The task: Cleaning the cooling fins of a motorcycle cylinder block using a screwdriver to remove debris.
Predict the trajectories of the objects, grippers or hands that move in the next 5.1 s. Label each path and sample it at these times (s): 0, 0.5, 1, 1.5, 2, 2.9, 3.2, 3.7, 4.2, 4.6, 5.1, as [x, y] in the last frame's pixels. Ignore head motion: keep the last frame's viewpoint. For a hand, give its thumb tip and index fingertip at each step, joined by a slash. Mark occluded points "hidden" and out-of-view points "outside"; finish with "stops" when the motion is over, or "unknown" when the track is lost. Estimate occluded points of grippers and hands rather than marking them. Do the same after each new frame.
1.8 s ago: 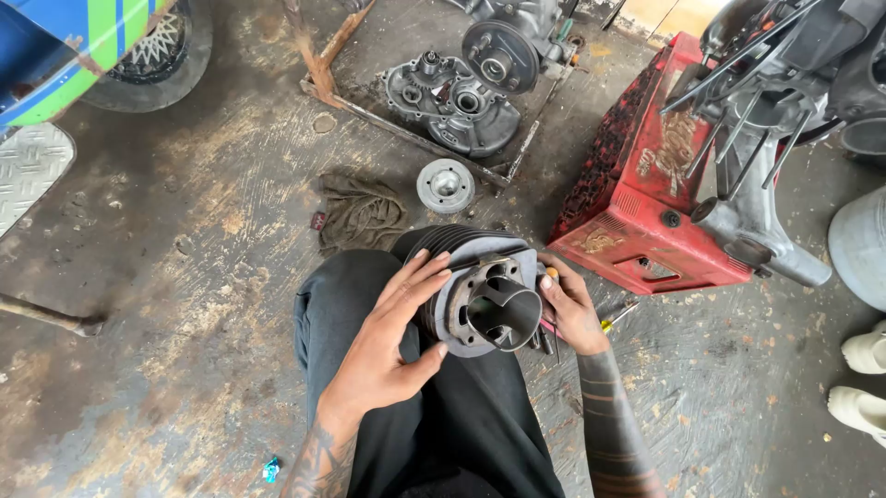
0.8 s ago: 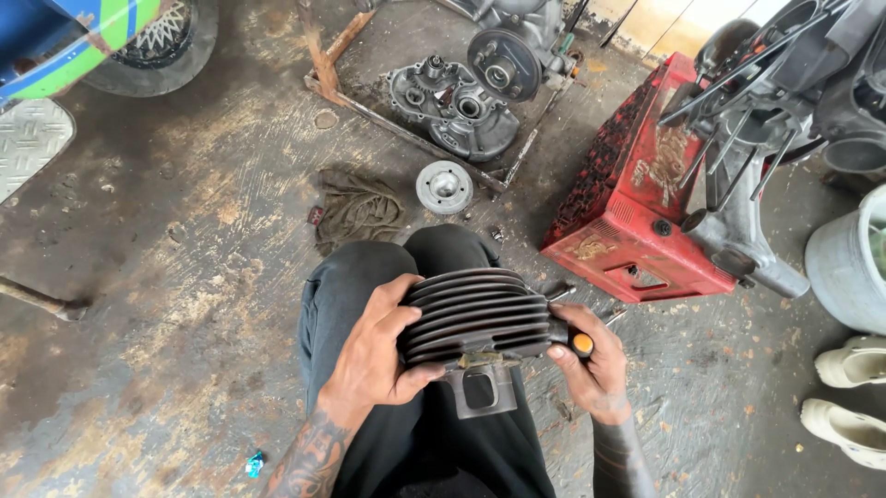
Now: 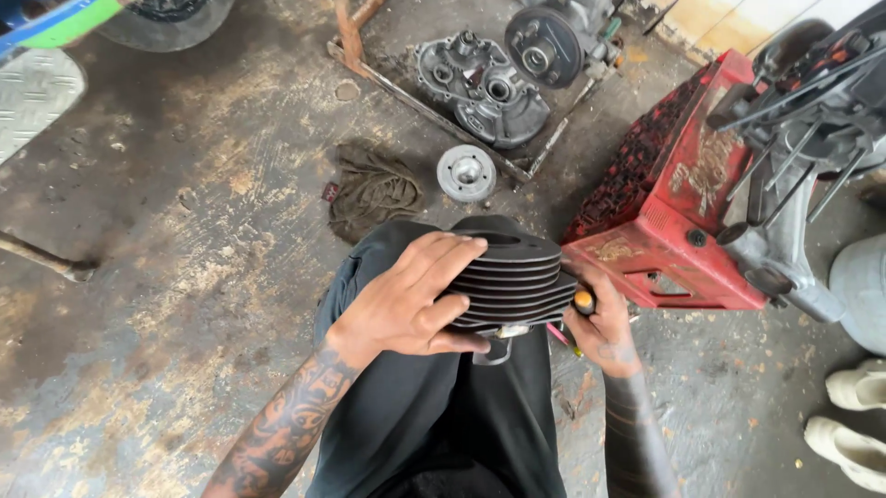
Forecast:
black finned cylinder block: [501, 286] [500, 288] [505, 296] [511, 294] [508, 299] [529, 301] [530, 299] [523, 294] stops
screwdriver with black and orange handle: [581, 299] [575, 293] [580, 305] [583, 304] [578, 315] [800, 361] [808, 359] [743, 348] [718, 336] [709, 315] [730, 340]
left hand: [488, 353]/[460, 303] [506, 364]/[512, 288] [499, 339]/[503, 273] [508, 336]/[515, 266] [536, 360]/[518, 283] [548, 362]/[519, 271] [547, 363]/[516, 270] [547, 358]/[482, 245] [541, 354]/[476, 248] [540, 356]/[477, 252] [542, 358]/[483, 255]
right hand: [565, 301]/[567, 263] [544, 296]/[556, 266] [549, 316]/[560, 279] [551, 311]/[561, 276] [544, 311]/[556, 285] outside/[882, 364] outside [761, 349]/[735, 330] [686, 319]/[672, 311] [678, 299]/[656, 298] [677, 321]/[669, 320]

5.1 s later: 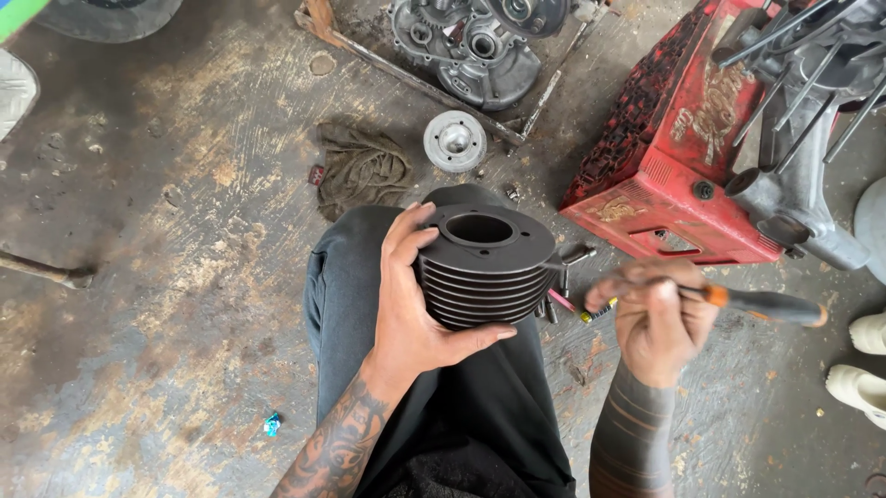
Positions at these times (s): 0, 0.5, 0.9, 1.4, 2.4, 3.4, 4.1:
screwdriver with black and orange handle: [706, 293] [708, 337] [727, 331] [722, 331] [669, 324] [693, 334] [716, 296]
left hand: [510, 331]/[434, 231] [512, 334]/[439, 234] [514, 333]/[444, 237] [517, 331]/[446, 235] stops
right hand: [652, 277]/[643, 278] [640, 313]/[626, 308] [671, 318]/[638, 311] [659, 321]/[627, 311] [603, 306]/[579, 299] [632, 318]/[604, 311] [659, 291]/[642, 290]

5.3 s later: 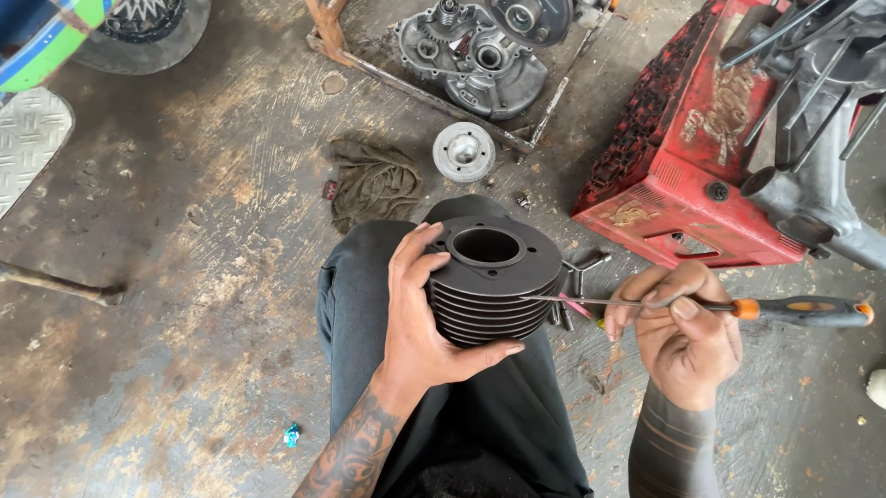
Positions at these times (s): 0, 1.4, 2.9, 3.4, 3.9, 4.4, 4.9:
screwdriver with black and orange handle: [734, 308] [705, 305] [668, 320] [711, 327] [702, 323] [682, 325] [666, 312]
left hand: [516, 344]/[449, 255] [512, 342]/[443, 252] stops
right hand: [682, 305]/[662, 302] [643, 300]/[620, 298] [601, 304]/[579, 292] [632, 309]/[643, 299] [624, 312]/[637, 301] [606, 314]/[619, 303] [592, 307]/[595, 293]

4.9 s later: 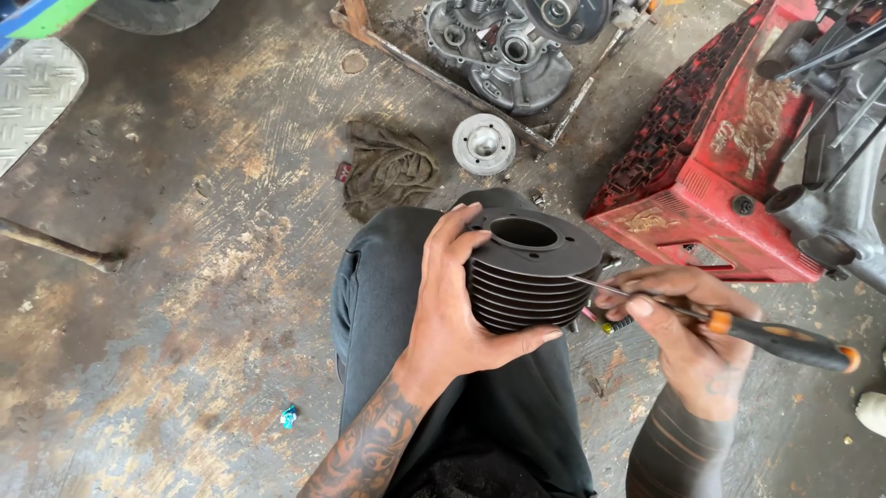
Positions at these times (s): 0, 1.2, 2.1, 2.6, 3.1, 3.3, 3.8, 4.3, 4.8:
screwdriver with black and orange handle: [713, 320] [717, 328] [769, 337] [771, 332] [758, 315] [739, 306] [743, 313] [728, 305] [685, 314]
right hand: [633, 308]/[637, 295] [642, 317]/[642, 304] [688, 322]/[694, 308] [698, 315]/[700, 307] [704, 295]/[697, 293] [687, 288]/[678, 293] [682, 298]/[678, 293] [661, 299]/[664, 294] [622, 303]/[614, 298]

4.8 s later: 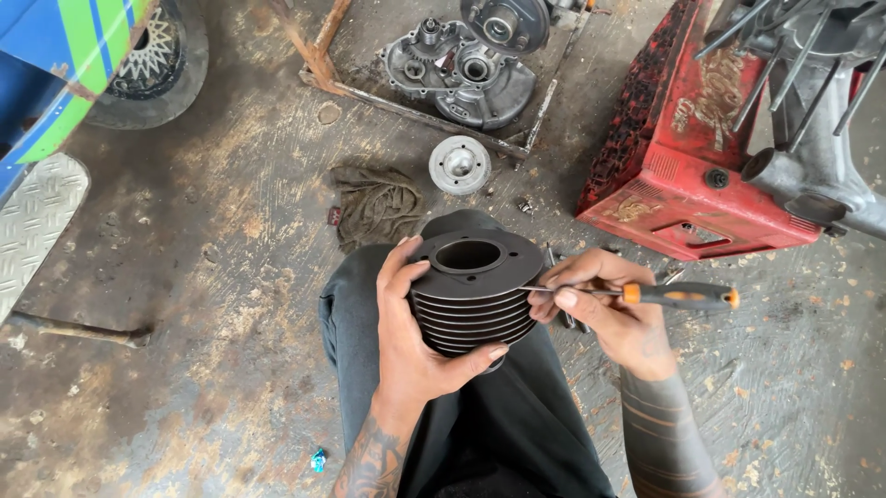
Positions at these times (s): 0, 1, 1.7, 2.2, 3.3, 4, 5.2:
screwdriver with black and orange handle: [627, 293] [671, 285] [676, 311] [671, 278] [707, 271] [674, 281] [586, 297]
right hand: [564, 295]/[559, 291] [605, 291]/[607, 282] [606, 312]/[612, 294] [611, 284]/[608, 274] [660, 269]/[654, 266] [615, 276]/[613, 271] [541, 285]/[553, 278]

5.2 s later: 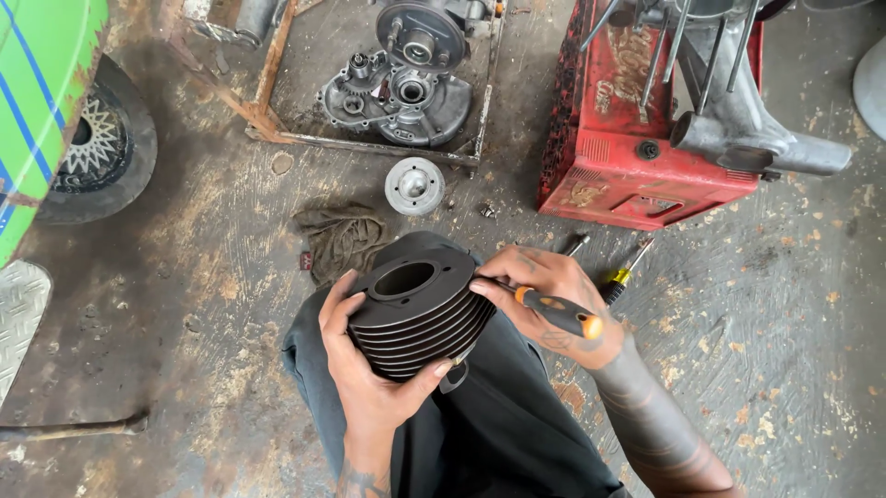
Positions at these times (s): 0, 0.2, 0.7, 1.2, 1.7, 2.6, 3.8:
screwdriver with black and orange handle: [522, 293] [574, 297] [524, 292] [590, 303] [626, 302] [547, 293] [603, 255]
right hand: [478, 291]/[486, 282] [512, 296]/[518, 294] [477, 291]/[483, 284] [518, 303]/[522, 295] [551, 305]/[549, 296] [497, 290]/[501, 283] [557, 270]/[549, 268]

